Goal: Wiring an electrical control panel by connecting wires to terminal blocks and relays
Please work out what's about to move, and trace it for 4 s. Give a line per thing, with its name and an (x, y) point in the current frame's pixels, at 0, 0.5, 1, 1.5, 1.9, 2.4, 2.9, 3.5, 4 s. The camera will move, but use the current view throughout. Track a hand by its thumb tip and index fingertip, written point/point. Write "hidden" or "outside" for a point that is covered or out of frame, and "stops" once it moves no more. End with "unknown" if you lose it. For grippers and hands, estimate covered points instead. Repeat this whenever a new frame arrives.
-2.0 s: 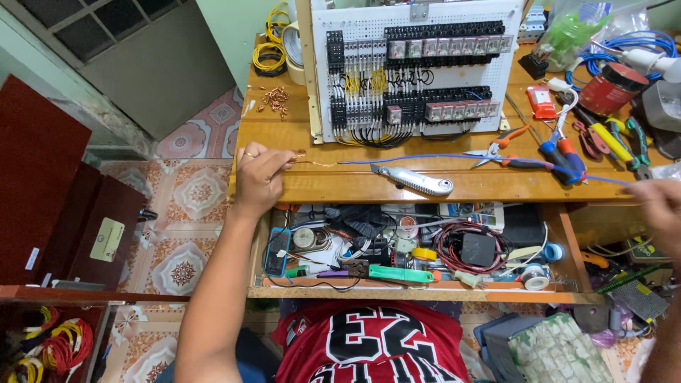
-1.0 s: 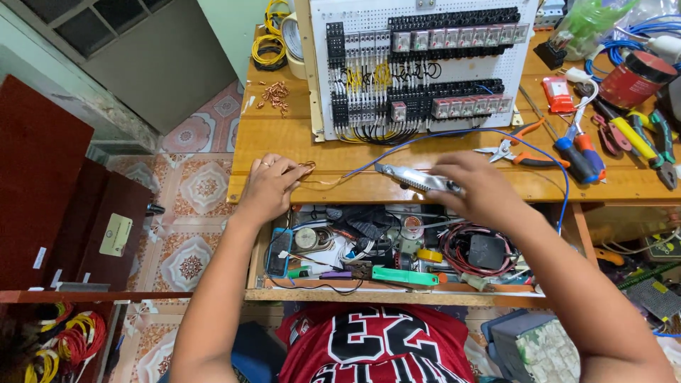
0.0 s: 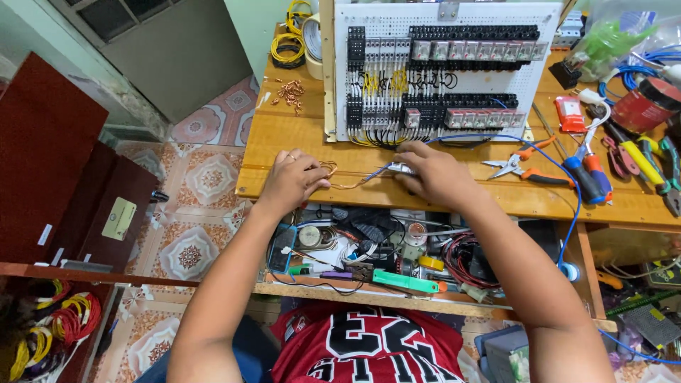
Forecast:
blue wire with stripped copper end: (495, 135) (505, 137) (501, 163) (508, 162) (501, 162) (486, 163) (475, 155) (464, 155) (459, 156)
silver utility knife: (404, 168) (391, 168) (394, 173) (396, 173) (399, 170) (404, 167) (397, 155) (358, 170) (355, 172)
left hand: (328, 182)/(325, 177) (327, 177)/(323, 173) (325, 166)/(321, 157) (354, 174)/(354, 169) (358, 172)/(354, 171) (347, 171)/(346, 165) stops
right hand: (401, 180)/(398, 160) (392, 175)/(388, 160) (400, 185)/(401, 172) (398, 182)/(400, 171) (398, 180)/(402, 169) (403, 180)/(403, 166) (385, 164)/(384, 150) (366, 173)/(368, 168) (365, 176)/(368, 175)

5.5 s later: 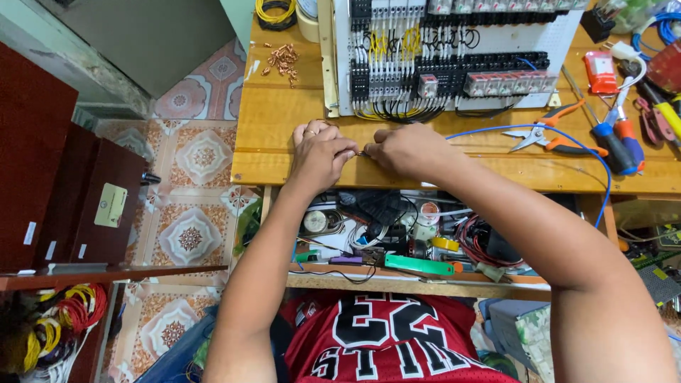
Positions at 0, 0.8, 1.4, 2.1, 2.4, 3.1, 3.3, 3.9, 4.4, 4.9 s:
silver utility knife: (366, 153) (366, 153) (409, 153) (415, 156) hidden hidden hidden hidden hidden hidden
left hand: (353, 153)/(355, 150) (352, 153)/(354, 153) (352, 152)/(353, 153) (353, 150)/(354, 140) (365, 152)/(366, 149) (365, 146)/(363, 149) stops
right hand: (375, 161)/(384, 158) (377, 158)/(382, 157) (384, 160)/(378, 153) (389, 161)/(381, 154) (389, 158)/(385, 156) (383, 154)/(393, 152) (381, 153)/(392, 151) (383, 154)/(392, 151) (386, 155)/(395, 153) (392, 156)/(399, 154)

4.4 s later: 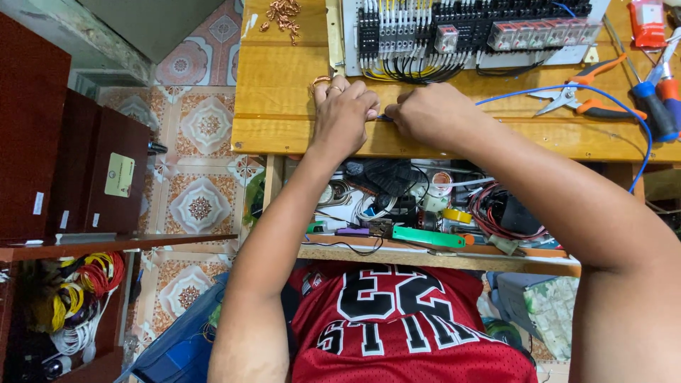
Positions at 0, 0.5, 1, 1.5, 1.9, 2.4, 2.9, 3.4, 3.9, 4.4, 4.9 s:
blue wire with stripped copper end: (521, 93) (524, 93) (525, 94) (529, 93) (528, 95) (531, 96) (532, 99) (539, 100) (537, 106) (523, 107) (522, 107)
left hand: (374, 113)/(371, 116) (374, 113)/(372, 117) (373, 113)/(371, 117) (374, 113)/(371, 118) (373, 113)/(371, 118) (374, 113)/(371, 118) (373, 112)/(371, 117) (374, 112)/(373, 115) (387, 128)/(381, 118) (380, 123)/(371, 121) (381, 123)/(373, 122)
right hand: (397, 122)/(407, 120) (403, 123)/(411, 121) (407, 124)/(416, 123) (412, 124)/(420, 123) (416, 123)/(424, 123) (416, 122)/(424, 123) (423, 124)/(426, 123) (421, 124)/(430, 122) (401, 129)/(411, 126) (398, 133)/(407, 129) (405, 133)/(412, 129)

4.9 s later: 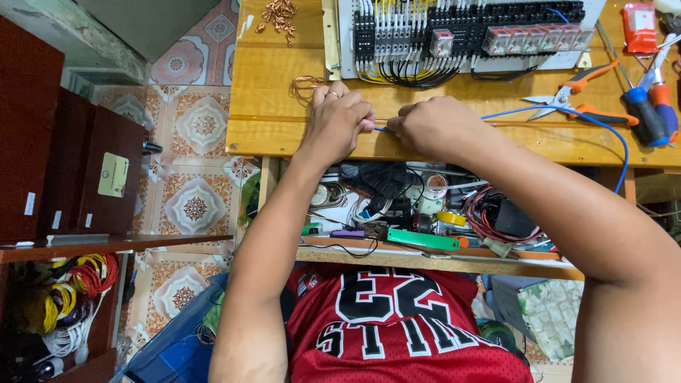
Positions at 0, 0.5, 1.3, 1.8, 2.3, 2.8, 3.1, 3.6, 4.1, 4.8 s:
blue wire with stripped copper end: (515, 111) (514, 112) (513, 109) (516, 111) (522, 113) (524, 116) (526, 115) (514, 127) (516, 128) (505, 126)
left hand: (376, 124)/(368, 124) (375, 123)/(367, 124) (372, 122)/(363, 123) (372, 122)/(365, 122) (372, 122)/(365, 123) (373, 123)/(366, 124) (373, 121)/(366, 123) (356, 122)/(348, 123) (377, 132)/(373, 126) (379, 126)/(373, 128)
right hand: (400, 135)/(407, 132) (402, 139)/(411, 136) (401, 136)/(410, 135) (405, 136)/(415, 133) (414, 137)/(423, 137) (418, 137)/(426, 137) (423, 138)/(429, 137) (404, 138)/(411, 136) stops

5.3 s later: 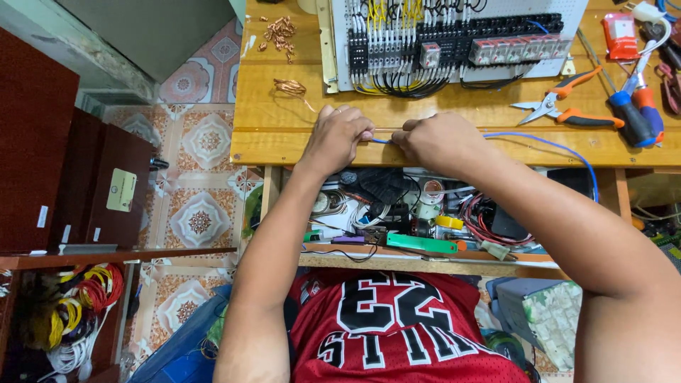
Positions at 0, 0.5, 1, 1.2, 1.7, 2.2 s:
blue wire with stripped copper end: (500, 134) (368, 144) (368, 143) (373, 140) (412, 138) (421, 134)
left hand: (373, 133)/(369, 137) (362, 135)/(358, 139) (359, 132)/(356, 135) (366, 143)/(364, 135) (357, 131)/(353, 130) (381, 135)/(374, 135)
right hand: (402, 146)/(409, 145) (389, 148)/(398, 145) (394, 149)/(403, 146) (393, 147)/(405, 144) (433, 131)/(432, 120) (432, 130)/(431, 110)

